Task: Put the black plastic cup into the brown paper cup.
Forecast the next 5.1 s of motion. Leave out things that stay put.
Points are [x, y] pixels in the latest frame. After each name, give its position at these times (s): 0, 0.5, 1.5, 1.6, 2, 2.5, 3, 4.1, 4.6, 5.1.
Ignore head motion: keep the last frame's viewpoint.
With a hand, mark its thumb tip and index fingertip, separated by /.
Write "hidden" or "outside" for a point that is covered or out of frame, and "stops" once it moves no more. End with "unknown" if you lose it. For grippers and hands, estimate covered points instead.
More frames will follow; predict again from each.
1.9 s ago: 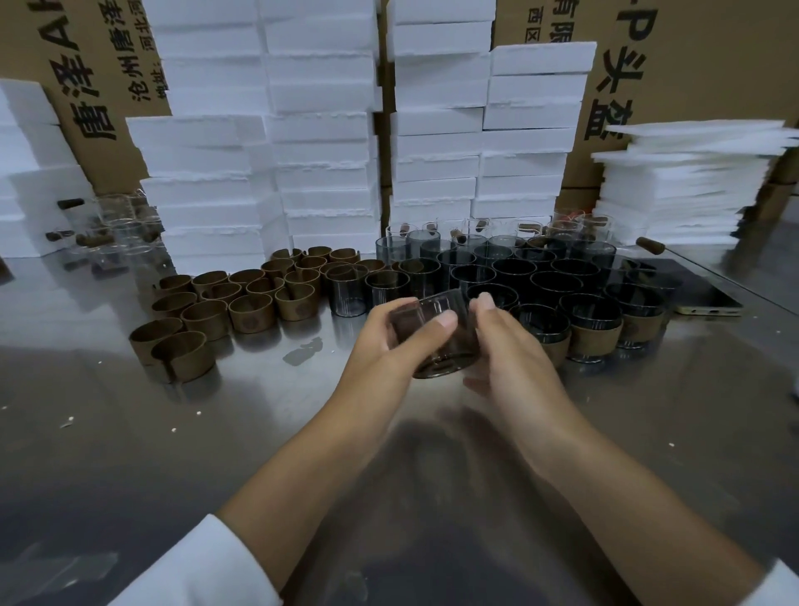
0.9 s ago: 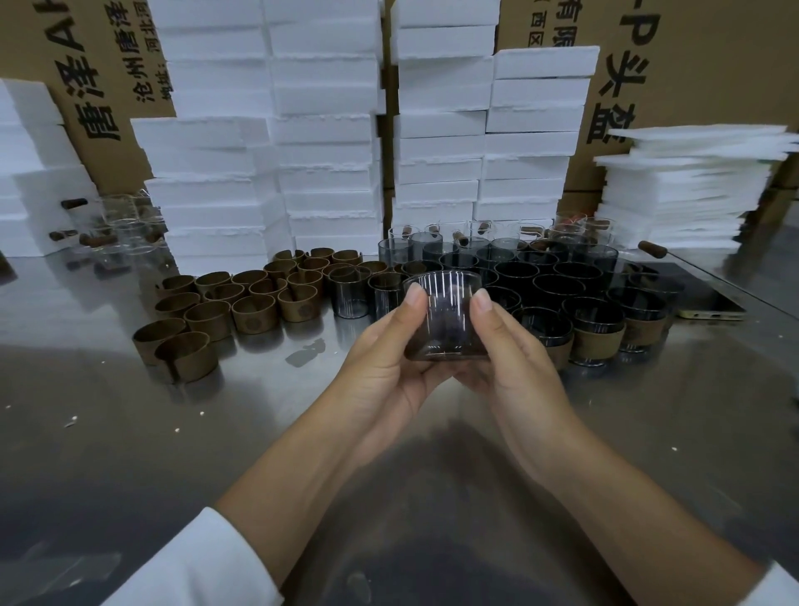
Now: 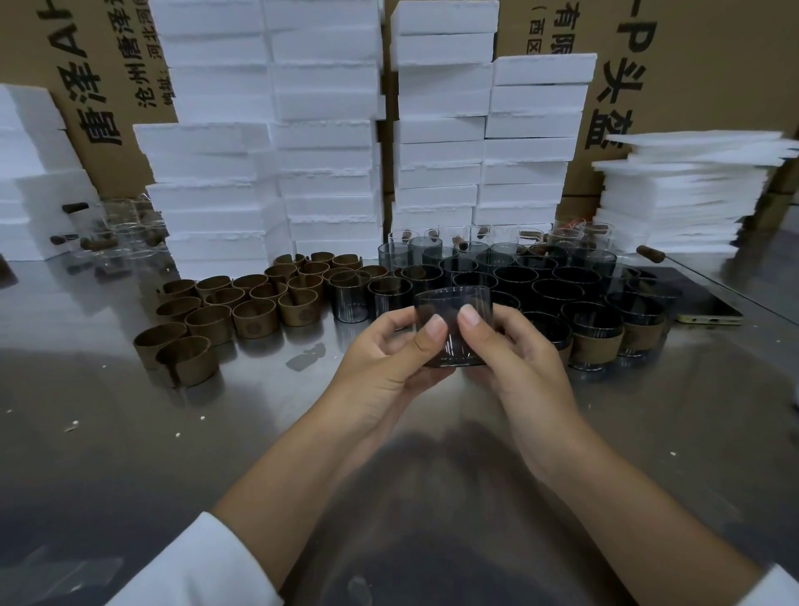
dark ribbed translucent cup: [452, 326] [446, 313] [455, 320] [456, 318] [456, 317] [446, 317] [442, 325] [448, 309] [440, 316] [433, 334]
brown paper cup sleeve: [187, 361] [187, 361] [187, 361] [187, 361] [187, 361] [187, 361] [187, 361] [172, 349] [254, 335] [342, 315]
left hand: [438, 324]/[441, 309] [422, 305]/[447, 301] [434, 310]/[471, 305] [431, 304]/[472, 299] [429, 303]/[446, 307] [438, 306]/[465, 312] [430, 305]/[439, 293] [221, 359]/[190, 347] [284, 304]/[291, 303] [412, 308]/[388, 267]
right hand: [467, 320]/[447, 306] [479, 310]/[447, 297] [492, 312]/[470, 291] [497, 306]/[467, 288] [482, 305]/[447, 298] [483, 314]/[453, 288] [477, 314]/[452, 292] [461, 331]/[439, 320] [453, 335]/[432, 327] [437, 345]/[427, 338]

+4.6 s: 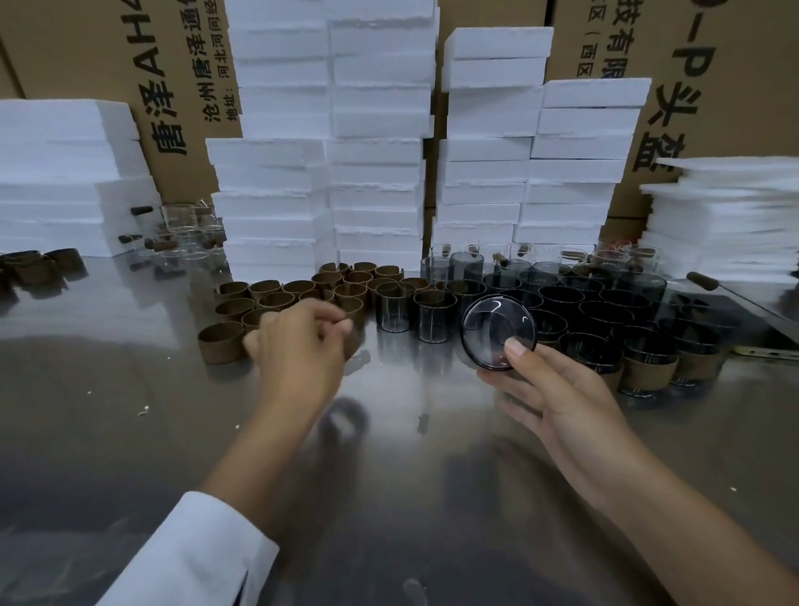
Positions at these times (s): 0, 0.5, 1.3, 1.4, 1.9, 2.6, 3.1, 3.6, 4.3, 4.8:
dark ribbed translucent cup: [497, 331] [488, 349] [476, 346] [477, 345] [485, 350] [495, 355] [503, 351] [502, 350] [495, 337] [498, 338]
brown paper cup sleeve: [327, 337] [457, 324] [482, 343] [484, 342] [493, 347] [503, 347] [512, 344] [516, 340] [501, 336] [501, 338]
left hand: [341, 310]/[348, 310] [476, 322]/[454, 282] [513, 337]/[486, 265] [520, 350]/[484, 266] [526, 372]/[498, 300] [495, 353]/[490, 299] [511, 374]/[503, 321] [492, 349]/[494, 320] [503, 351]/[463, 311] [482, 351]/[483, 323]
right hand: [514, 350]/[486, 342] [497, 359]/[478, 352] [501, 345]/[463, 357] [495, 346]/[470, 344] [533, 327]/[472, 319] [499, 354]/[494, 342] [520, 350]/[484, 321] [531, 343]/[487, 322] [557, 317]/[476, 329] [546, 319]/[478, 321]

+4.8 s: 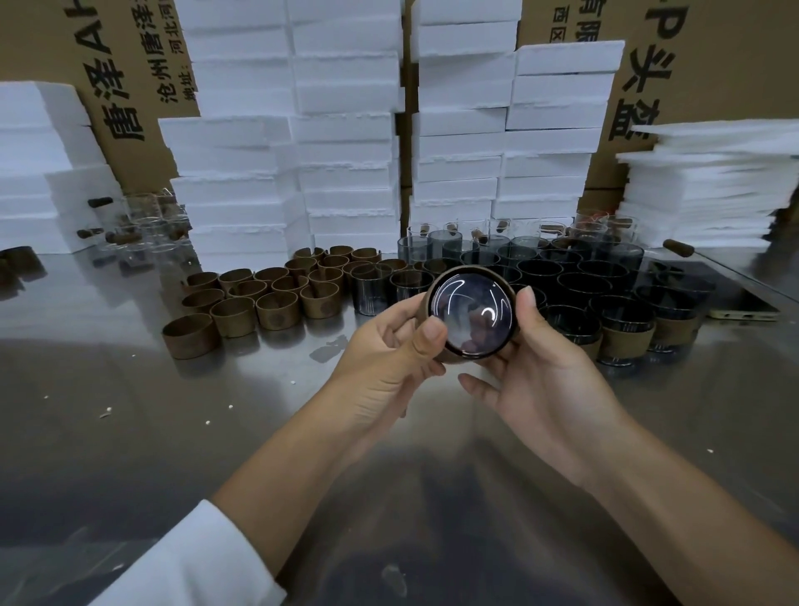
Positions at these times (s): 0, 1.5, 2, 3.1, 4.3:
dark ribbed translucent cup: [471, 314] [472, 311] [489, 358] [507, 319] [504, 317]
brown paper cup sleeve: [467, 311] [472, 308] [494, 364] [507, 329] [509, 331]
dark ribbed translucent cup: hidden [410, 287] [410, 287] [410, 287] [414, 339]
left hand: [450, 327]/[456, 299] [454, 312]/[449, 289] [432, 344]/[438, 319] [423, 323]/[435, 307] [349, 311]/[353, 295]
right hand: [519, 290]/[451, 297] [504, 304]/[480, 274] [446, 375]/[490, 330] [473, 318]/[483, 291] [379, 358]/[427, 299]

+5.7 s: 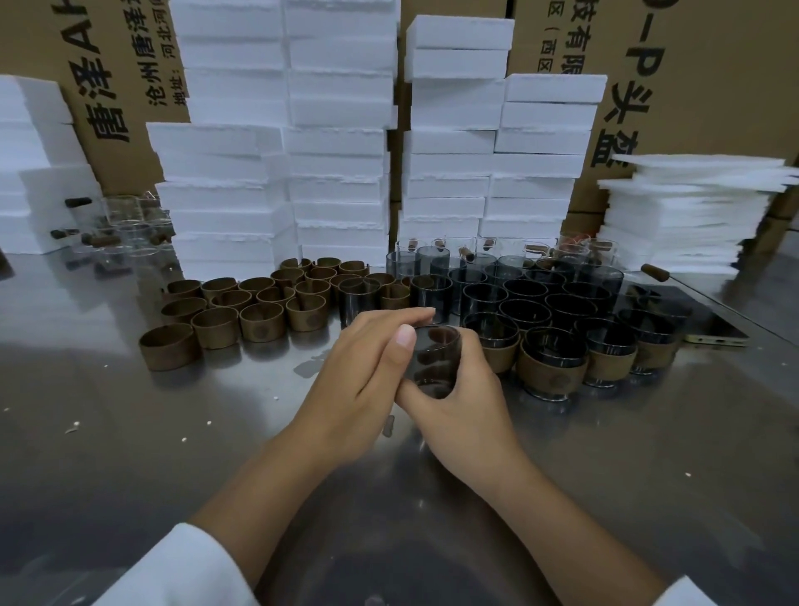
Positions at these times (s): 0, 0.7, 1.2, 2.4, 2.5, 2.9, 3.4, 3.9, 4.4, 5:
dark ribbed translucent cup: [432, 360] [438, 359] [448, 351] [445, 350] [446, 347] [437, 346] [393, 334] [432, 342] stops
left hand: [402, 321]/[436, 305] [435, 336]/[460, 341] [409, 323]/[430, 325] [430, 328]/[458, 326] [418, 325]/[447, 326] [451, 340]/[430, 293] [421, 344]/[394, 295] [460, 365]/[431, 303] [449, 364]/[428, 299] [450, 369]/[426, 305]
right hand: [381, 371]/[413, 335] [388, 371]/[423, 347] [393, 346]/[436, 335] [389, 358]/[430, 333] [394, 351]/[436, 331] [393, 354]/[430, 326] [384, 397]/[433, 314] [459, 320]/[426, 324] [457, 318]/[396, 333] [451, 326]/[425, 341]

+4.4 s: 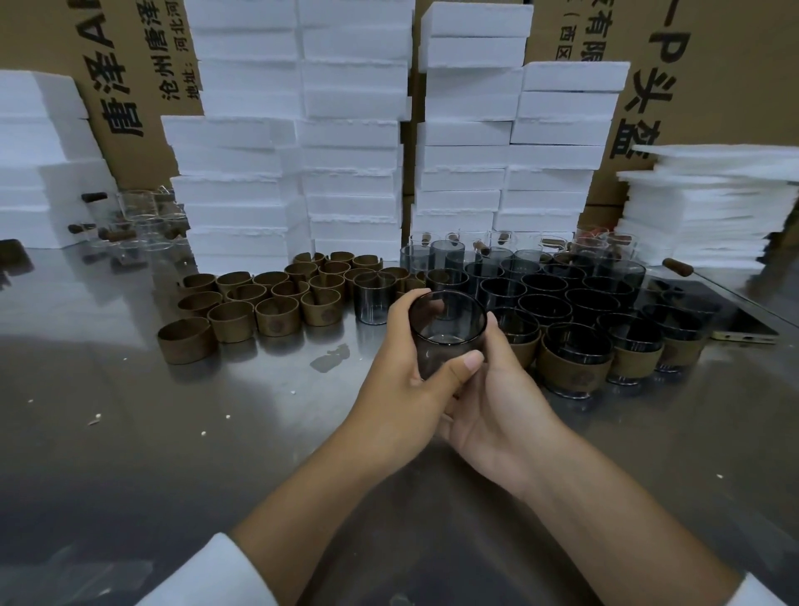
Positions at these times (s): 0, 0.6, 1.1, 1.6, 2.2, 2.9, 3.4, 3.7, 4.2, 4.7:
left hand: [471, 360]/[449, 293] [472, 365]/[447, 299] [470, 362]/[444, 297] [472, 356]/[442, 291] [469, 359]/[447, 292] [454, 320]/[456, 315] [437, 306]/[462, 316] [430, 286]/[466, 298] [443, 310]/[461, 316] [437, 309]/[455, 314]
right hand: [478, 313]/[415, 328] [472, 321]/[445, 336] [477, 317]/[436, 317] [482, 310]/[409, 329] [476, 317]/[439, 322] [458, 311]/[420, 311] [464, 307]/[426, 308] [471, 299]/[430, 300] [457, 312]/[444, 301] [441, 315]/[429, 313]

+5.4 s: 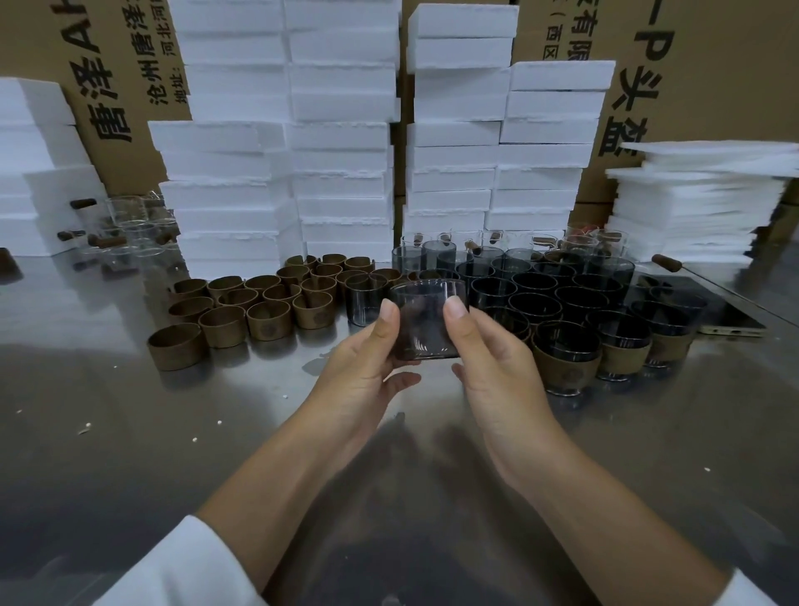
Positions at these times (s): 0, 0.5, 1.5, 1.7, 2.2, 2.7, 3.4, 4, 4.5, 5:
brown paper cup sleeve: [270, 320] [270, 320] [270, 320] [270, 320] [270, 320] [270, 320] [270, 320] [270, 320] [267, 313] [292, 335]
left hand: [403, 287]/[442, 304] [433, 315]/[440, 306] [418, 318]/[420, 306] [433, 328]/[427, 310] [405, 313]/[437, 316] [427, 318]/[436, 311] [423, 307]/[432, 326] [337, 302]/[343, 308] [295, 330]/[278, 310] [320, 332]/[285, 351]
right hand: [451, 305]/[417, 307] [446, 313]/[438, 289] [448, 309]/[425, 306] [443, 316]/[436, 298] [461, 306]/[446, 283] [442, 308]/[449, 284] [441, 313]/[426, 299] [430, 333]/[423, 314] [429, 331]/[417, 319] [436, 325]/[417, 325]

